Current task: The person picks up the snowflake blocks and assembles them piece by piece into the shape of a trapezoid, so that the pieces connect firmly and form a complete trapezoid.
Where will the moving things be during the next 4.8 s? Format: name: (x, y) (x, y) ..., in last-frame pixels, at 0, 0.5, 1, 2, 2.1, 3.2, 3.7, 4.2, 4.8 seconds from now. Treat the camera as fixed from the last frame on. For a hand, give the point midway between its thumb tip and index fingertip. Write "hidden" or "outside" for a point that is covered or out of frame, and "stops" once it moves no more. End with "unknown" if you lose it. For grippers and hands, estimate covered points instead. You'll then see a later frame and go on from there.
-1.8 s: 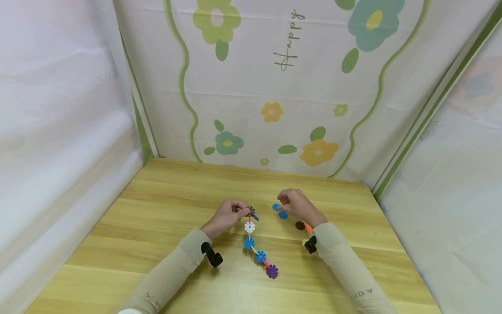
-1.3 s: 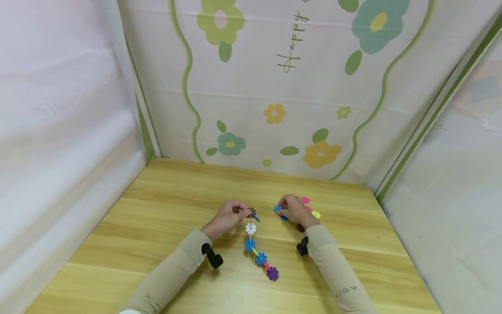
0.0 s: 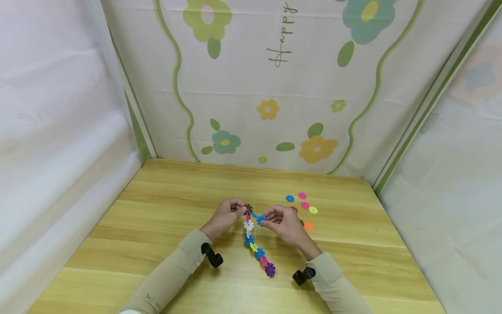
multicolored snowflake block chain: (251, 242) (252, 242) (253, 240) (261, 237) stops
blue snowflake block: (262, 220) (258, 217) (258, 215) (256, 215) (254, 215) (252, 216) stops
light blue snowflake block: (281, 215) (281, 215) (281, 215) (281, 215) (281, 215) (275, 215) (266, 218) (261, 219) (258, 220)
left hand: (246, 212) (244, 213) (243, 212) (254, 219) (253, 218) (251, 218) stops
right hand: (262, 222) (259, 220) (259, 217) (267, 210) (275, 207) (276, 215) (267, 216) (263, 217) (260, 218)

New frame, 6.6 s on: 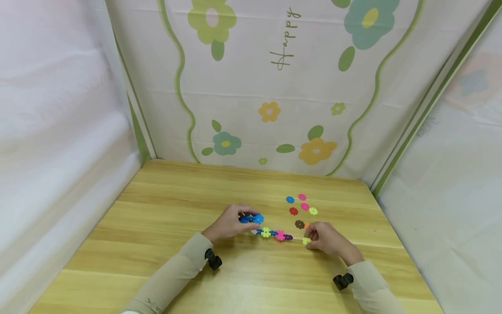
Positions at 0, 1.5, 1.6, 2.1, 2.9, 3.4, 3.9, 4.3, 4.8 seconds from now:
multicolored snowflake block chain: (262, 232) (262, 233) (261, 234) (263, 235) (264, 245) stops
yellow snowflake block: (307, 241) (273, 217) (269, 217) (266, 217) stops
right hand: (308, 245) (273, 219) (271, 219) (267, 220) (269, 219) (300, 210) (293, 215) stops

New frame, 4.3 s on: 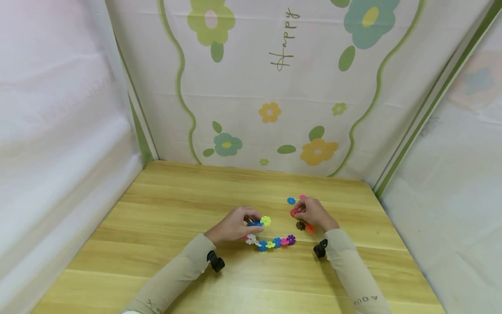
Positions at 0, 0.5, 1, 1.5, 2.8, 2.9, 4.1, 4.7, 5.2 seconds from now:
multicolored snowflake block chain: (261, 244) (261, 245) (261, 240) (260, 237) (259, 234) (260, 233) (257, 238) stops
yellow snowflake block: (266, 221) (265, 221) (265, 219) (264, 219) (260, 218) (258, 218) (252, 220) stops
red snowflake block: (295, 213) (292, 211) (283, 213) (274, 217) (268, 216) (267, 216) (262, 215) stops
brown snowflake block: (300, 226) (300, 226) (300, 226) hidden hidden hidden (300, 226) (292, 211) (273, 209)
left hand: (263, 230) (263, 230) (263, 228) (262, 226) (268, 221) (271, 220) (265, 221) stops
right hand: (295, 216) (295, 213) (284, 213) (274, 217) (269, 216) (268, 216) (301, 230) (294, 213) (276, 210)

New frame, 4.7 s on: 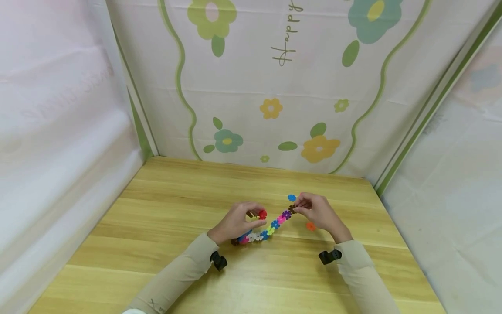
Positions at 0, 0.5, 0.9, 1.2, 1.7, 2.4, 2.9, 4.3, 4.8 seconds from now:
multicolored snowflake block chain: (257, 236) (257, 238) (256, 238) (257, 241) (251, 256) (252, 244) (253, 243) (244, 253) (243, 249)
light blue snowflake block: hidden hidden hidden hidden (245, 237) (248, 224) (250, 223) hidden (243, 228)
yellow snowflake block: (253, 218) (253, 218) (254, 218) (254, 219) (253, 232) (258, 222) (260, 222) (252, 229) (253, 227)
red snowflake block: (263, 214) (262, 214) (262, 214) (263, 215) (260, 225) (266, 219) (268, 220) (259, 227) (260, 225)
brown snowflake block: (293, 208) (274, 207) (269, 210) (268, 211) (266, 217) (276, 215) (275, 216) (265, 225) (267, 223)
left hand: (266, 219) (266, 219) (266, 219) (267, 220) (255, 236) (259, 226) (261, 225) (259, 232) (253, 234)
right hand: (295, 211) (277, 208) (271, 211) (268, 212) (267, 218) (278, 215) (276, 216) (267, 225) (268, 224)

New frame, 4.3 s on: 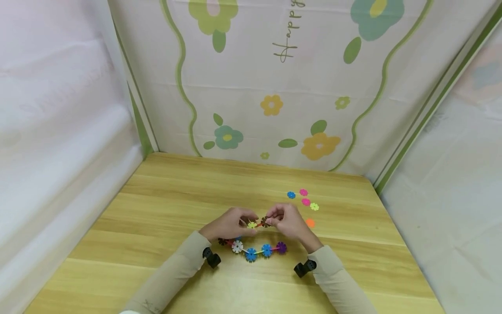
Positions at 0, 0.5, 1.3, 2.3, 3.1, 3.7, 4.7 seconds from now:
orange snowflake block: (310, 223) (310, 223) (310, 223) (295, 214) (270, 208) stops
left hand: (259, 228) (252, 231) (265, 215) stops
right hand: (267, 222) (268, 220) (299, 209) (297, 215) (272, 208) (270, 212) (270, 212)

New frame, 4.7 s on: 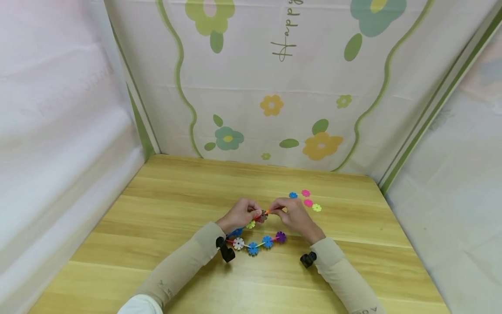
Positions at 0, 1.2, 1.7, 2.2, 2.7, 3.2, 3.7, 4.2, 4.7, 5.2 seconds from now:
multicolored snowflake block chain: (244, 246) (242, 249) (242, 249) (242, 249) (243, 249) (243, 249) (242, 254) (242, 257) (253, 255) (257, 259)
light blue snowflake block: (237, 232) (235, 236) (235, 236) (235, 236) (236, 234) (235, 235) (236, 240) (233, 246) (244, 247) (250, 251)
yellow snowflake block: (250, 224) (246, 227) (246, 227) (246, 227) (247, 226) (246, 227) (246, 231) (243, 233) (247, 232) (251, 235)
red snowflake block: (257, 220) (252, 221) (253, 221) (253, 221) (253, 220) (252, 223) (252, 225) (247, 226) (248, 225) (251, 228)
brown snowflake block: (263, 216) (258, 216) (259, 217) (259, 217) (259, 217) (258, 218) (256, 220) (251, 220) (248, 218) (251, 222)
orange snowflake block: (268, 212) (263, 210) (264, 211) (265, 211) (264, 211) (263, 211) (262, 215) (255, 214) (249, 210) (252, 213)
blue snowflake block: (293, 195) (293, 195) (292, 197) (280, 200) (271, 205) (269, 207) (268, 210) (260, 208) (252, 204) (253, 206)
left hand: (263, 216) (265, 214) (265, 215) (265, 215) (266, 214) (265, 213) (266, 209) (258, 208) (249, 203) (250, 207)
right hand: (270, 214) (296, 195) (293, 198) (281, 199) (272, 204) (270, 205) (268, 208) (295, 200) (318, 206) (318, 210)

